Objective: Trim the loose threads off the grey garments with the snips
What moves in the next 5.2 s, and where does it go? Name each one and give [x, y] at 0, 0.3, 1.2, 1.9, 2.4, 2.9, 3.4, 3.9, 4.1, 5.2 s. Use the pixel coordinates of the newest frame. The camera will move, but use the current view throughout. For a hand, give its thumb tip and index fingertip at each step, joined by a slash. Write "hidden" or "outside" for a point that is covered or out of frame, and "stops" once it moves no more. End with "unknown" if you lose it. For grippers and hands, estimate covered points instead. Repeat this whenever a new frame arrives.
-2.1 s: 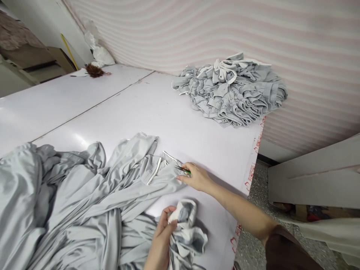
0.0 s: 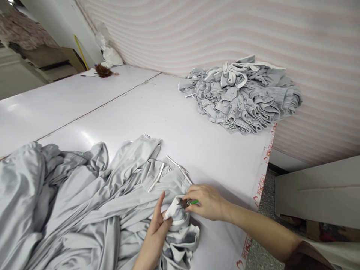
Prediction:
green-handled thread snips: [190, 202] [189, 204] [182, 171] [185, 191] [188, 197] [186, 198] [183, 186] [173, 178] [171, 187] [175, 192]
grey garment with white-lined cuffs: [178, 219] [177, 218] [190, 237] [190, 237] [190, 237] [190, 237] [190, 237] hidden hidden hidden
grey garment with white-lined cuffs: [160, 191] [160, 191] [171, 182] [165, 198] [167, 200] [173, 207] [181, 221] [165, 187] [162, 195] [160, 203]
left hand: [171, 213]/[161, 194] [171, 213]/[163, 194] [184, 199]/[183, 202] [162, 204]/[166, 204] [163, 207]/[167, 211] [167, 200]/[165, 191] [175, 209]/[176, 208] [165, 188]/[165, 188] [158, 199]/[161, 195] [154, 205]/[159, 208]
right hand: [186, 211]/[182, 202] [184, 213]/[180, 204] [179, 175]/[179, 175] [184, 196]/[180, 191] [180, 204]/[178, 197] [180, 203]/[178, 197] [178, 192]/[175, 185] [171, 181]/[168, 181] [173, 190]/[167, 187] [169, 196]/[166, 194]

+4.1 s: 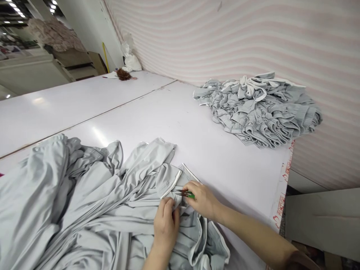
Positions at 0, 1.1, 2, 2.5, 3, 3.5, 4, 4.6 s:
green-handled thread snips: [186, 194] [190, 200] [189, 203] [190, 205] [191, 208] [190, 215] [183, 194] [195, 192]
grey garment with white-lined cuffs: [175, 201] [176, 210] [177, 209] [176, 212] [175, 217] [176, 226] [183, 241] [197, 260]
grey garment with white-lined cuffs: [168, 180] [168, 180] [168, 180] [168, 180] [168, 180] [168, 180] [166, 198] [172, 205]
left hand: [172, 205]/[176, 202] [170, 211]/[175, 215] [170, 203]/[167, 195] [168, 204]/[165, 194] [169, 207]/[167, 195] [172, 213]/[170, 200] [179, 234]/[179, 234] [171, 211]/[167, 208]
right hand: [187, 198]/[182, 194] [183, 204]/[180, 201] [184, 209]/[182, 202] [183, 210]/[181, 204] [184, 213]/[182, 206] [182, 225]/[178, 215] [181, 201]/[179, 191] [188, 195]/[191, 197]

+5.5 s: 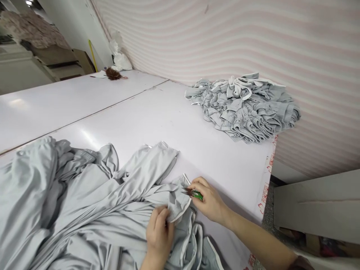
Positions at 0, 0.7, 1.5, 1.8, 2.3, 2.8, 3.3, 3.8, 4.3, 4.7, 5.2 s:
green-handled thread snips: [193, 194] [190, 211] [194, 206] [193, 203] [194, 204] [186, 175] [185, 187] [187, 195] [190, 195] [187, 201] [188, 200]
grey garment with white-lined cuffs: [177, 204] [179, 211] [182, 210] [182, 210] [182, 211] [184, 194] [176, 196] [175, 201] [177, 202] [176, 205] [175, 206]
left hand: [167, 214]/[171, 212] [170, 215]/[174, 219] [173, 203]/[171, 196] [173, 204]/[170, 196] [173, 203]/[168, 193] [180, 200]/[177, 207] [174, 198]/[175, 200] [168, 206]/[173, 210] [166, 208]/[172, 216] [166, 209]/[170, 217] [168, 210]/[169, 219]
right hand: [196, 197]/[187, 192] [186, 216]/[182, 207] [189, 211]/[185, 203] [186, 207]/[183, 203] [187, 210]/[184, 205] [186, 179]/[185, 177] [187, 190]/[181, 187] [183, 199]/[180, 194] [184, 198]/[180, 195] [181, 204]/[177, 199] [182, 203]/[177, 200]

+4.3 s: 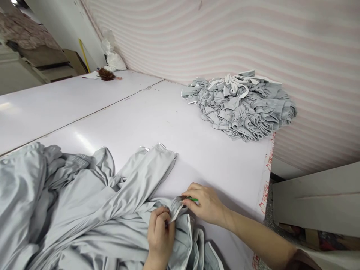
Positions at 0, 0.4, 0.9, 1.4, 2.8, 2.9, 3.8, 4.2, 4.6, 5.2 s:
green-handled thread snips: [189, 198] [186, 205] [188, 203] [185, 204] [190, 199] [188, 204] [185, 197] [172, 208] [183, 205] [171, 155]
grey garment with white-lined cuffs: [175, 208] [174, 211] [174, 212] [173, 213] [174, 208] [173, 207] [169, 213] [166, 220] [169, 218] [170, 217]
left hand: [165, 214]/[171, 221] [165, 215]/[169, 223] [166, 215]/[169, 225] [167, 215]/[169, 224] [165, 203]/[162, 198] [167, 203]/[163, 198] [160, 215]/[166, 219] [162, 218]/[165, 226] [163, 217]/[163, 227] [163, 178]/[158, 167]
right hand: [183, 201]/[179, 199] [180, 208]/[176, 203] [181, 207]/[176, 204] [181, 207]/[176, 205] [183, 204]/[180, 198] [182, 209]/[178, 201] [180, 205]/[178, 201] [164, 214]/[165, 215] [176, 212]/[173, 205] [169, 156]/[168, 153]

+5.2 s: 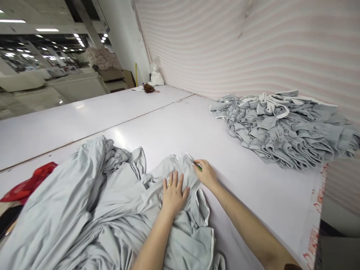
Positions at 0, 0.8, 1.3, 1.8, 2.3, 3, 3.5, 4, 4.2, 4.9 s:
green-handled thread snips: [197, 165] [216, 214] [231, 224] [232, 240] [229, 249] [241, 260] [240, 267] [234, 258] [229, 241] [236, 267]
grey garment with white-lined cuffs: [177, 173] [184, 217] [213, 227] [215, 241] [221, 255] [226, 263] [227, 266] [227, 267] [225, 267] outside
left hand: [186, 186]/[182, 174] [172, 168]/[168, 162] [209, 230]/[207, 223] [205, 242]/[194, 224] [211, 254]/[217, 255] [210, 257]/[216, 259] [213, 256]/[218, 262] [211, 260]/[219, 267] [212, 255]/[211, 236] [208, 248]/[203, 230]
right hand: [195, 165]/[193, 163] [213, 210]/[213, 213] [225, 221]/[225, 224] [225, 241]/[221, 235] [230, 255]/[224, 247] [231, 261]/[224, 249] [232, 268]/[226, 254] [229, 269]/[225, 248] [234, 249]/[226, 239] outside/[221, 256]

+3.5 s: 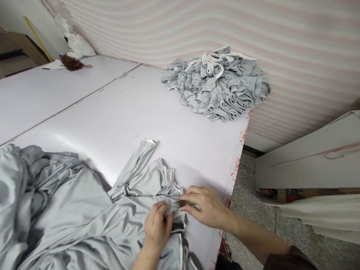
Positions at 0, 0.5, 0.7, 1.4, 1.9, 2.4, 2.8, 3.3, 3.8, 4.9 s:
green-handled thread snips: [188, 203] [185, 200] [182, 191] [187, 205] [190, 195] [184, 192] [172, 200] [176, 203] [175, 201] [167, 161]
grey garment with white-lined cuffs: [174, 208] [175, 209] [175, 210] [171, 217] [176, 242] [174, 214] [158, 214] [155, 216] [157, 214] [164, 237]
left hand: [167, 207]/[170, 209] [166, 210]/[170, 212] [167, 207]/[167, 194] [161, 204]/[162, 193] [173, 221]/[176, 214] [176, 207]/[173, 206] [166, 210]/[160, 213] [155, 216]/[160, 216] [158, 217]/[159, 219] [175, 225]/[174, 231]
right hand: [182, 207]/[178, 201] [182, 209]/[178, 198] [187, 194]/[179, 191] [179, 213]/[175, 204] [182, 201]/[179, 196] [180, 197]/[176, 195] [173, 202]/[169, 203] [170, 209]/[167, 204] [170, 211]/[165, 200] [162, 169]/[164, 163]

